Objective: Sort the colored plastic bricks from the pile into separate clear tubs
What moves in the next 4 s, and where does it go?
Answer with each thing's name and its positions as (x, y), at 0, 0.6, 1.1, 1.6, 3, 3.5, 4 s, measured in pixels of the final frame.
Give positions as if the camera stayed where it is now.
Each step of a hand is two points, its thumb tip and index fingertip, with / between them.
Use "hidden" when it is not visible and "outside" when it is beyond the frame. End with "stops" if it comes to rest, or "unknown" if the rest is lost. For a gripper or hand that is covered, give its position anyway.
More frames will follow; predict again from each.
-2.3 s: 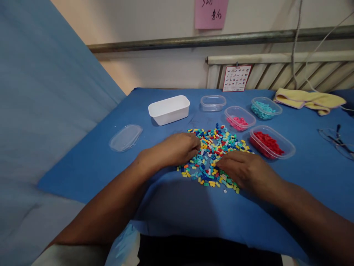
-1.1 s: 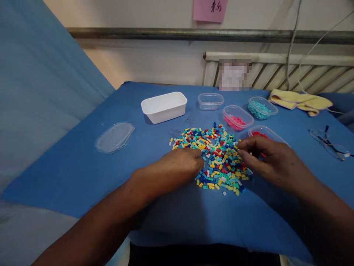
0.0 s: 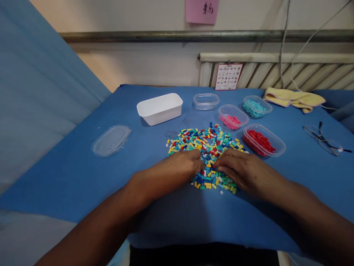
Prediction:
small red brick: hidden (217, 167) (217, 167) (215, 166) (224, 150) (269, 128) hidden
left hand: (193, 168)/(192, 176) (201, 173)/(197, 182) (198, 173)/(199, 177) (202, 168)/(210, 166) (218, 151)/(224, 153) (261, 128)/(269, 131) (227, 151)/(231, 150)
right hand: (220, 168)/(215, 170) (222, 167)/(220, 169) (224, 170)/(220, 176) (221, 168)/(217, 171) (220, 150)/(217, 146) (270, 133)/(263, 129) (256, 145)/(248, 140)

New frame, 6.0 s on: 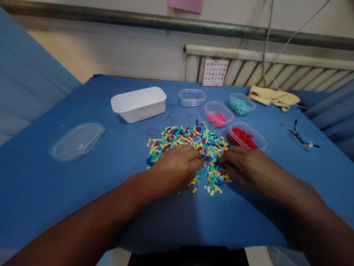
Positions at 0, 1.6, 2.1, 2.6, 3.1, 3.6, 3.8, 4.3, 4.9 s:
left hand: (197, 169)/(200, 169) (201, 168)/(201, 168) (200, 169)/(199, 168) (201, 166)/(199, 167) (201, 163)/(197, 165) (206, 150)/(206, 152) (207, 148)/(205, 150) (217, 151)/(209, 152) (217, 156)/(213, 155)
right hand: (226, 165)/(220, 167) (221, 168)/(218, 168) (219, 168)/(219, 171) (216, 171)/(216, 174) (220, 162)/(214, 161) (252, 130)/(248, 125) (243, 136)/(237, 132) (213, 163)/(209, 156) (229, 153)/(228, 151)

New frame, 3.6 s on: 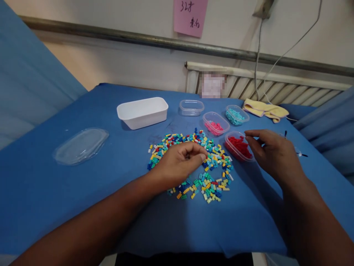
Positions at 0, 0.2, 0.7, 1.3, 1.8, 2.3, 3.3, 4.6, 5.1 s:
left hand: (205, 157)/(206, 159) (206, 154)/(204, 156) (215, 157)/(208, 159) (215, 162)/(212, 161) (210, 190)/(202, 189) (217, 204)/(220, 194) (210, 188)/(212, 187) (197, 163)/(195, 165) (196, 165)/(195, 165)
right hand: (247, 139)/(244, 134) (239, 145)/(234, 141) (211, 168)/(208, 162) (227, 159)/(225, 158) (237, 147)/(232, 145) (229, 163)/(222, 163) (218, 181)/(219, 185) (241, 145)/(238, 142) (208, 170)/(199, 160)

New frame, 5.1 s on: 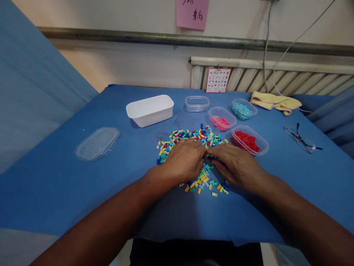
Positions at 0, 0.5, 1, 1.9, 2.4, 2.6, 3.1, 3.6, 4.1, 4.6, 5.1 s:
small red brick: hidden hidden hidden hidden hidden hidden hidden (207, 148) (209, 148) (212, 151) (255, 129)
left hand: (202, 159)/(201, 159) (201, 161)/(199, 163) (200, 164)/(201, 162) (207, 145)/(211, 141) (204, 154)/(205, 154) (203, 155)/(205, 154) (202, 148)/(203, 147) (206, 149)/(209, 148) (209, 152)/(209, 152) (211, 156)/(210, 154) (208, 153)/(211, 150)
right hand: (214, 163)/(204, 154) (220, 168)/(209, 162) (218, 164)/(207, 157) (229, 149)/(227, 146) (250, 133)/(247, 130) (249, 135)/(245, 131) (212, 156)/(209, 154) (214, 155)/(210, 154) (211, 152)/(210, 150) (215, 154)/(214, 152) (256, 134)/(256, 132)

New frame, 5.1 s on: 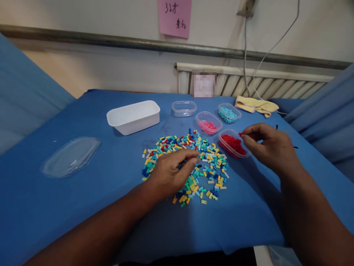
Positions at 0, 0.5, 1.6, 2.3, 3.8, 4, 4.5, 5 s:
left hand: (196, 161)/(199, 158) (168, 139)/(170, 136) (179, 168)/(181, 169) (169, 165)/(173, 168) (180, 166)/(183, 166) (179, 166)/(182, 166) (182, 167)/(183, 168) (199, 160)/(198, 158)
right hand: (242, 138)/(241, 136) (233, 150)/(226, 146) (192, 196)/(180, 182) (199, 190)/(195, 183) (200, 169)/(193, 170) (199, 169)/(192, 169) (193, 173)/(190, 172) (197, 164)/(194, 162)

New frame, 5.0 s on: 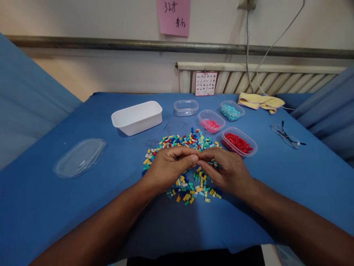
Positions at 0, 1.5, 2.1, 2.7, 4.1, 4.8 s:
left hand: (201, 158)/(201, 156) (178, 145)/(183, 142) (187, 160)/(189, 158) (183, 163)/(183, 163) (184, 165)/(183, 166) (195, 161)/(195, 163)
right hand: (200, 163)/(197, 160) (226, 142)/(220, 138) (202, 150)/(195, 147) (204, 154)/(198, 153) (197, 168)/(196, 169) (200, 160)/(194, 158)

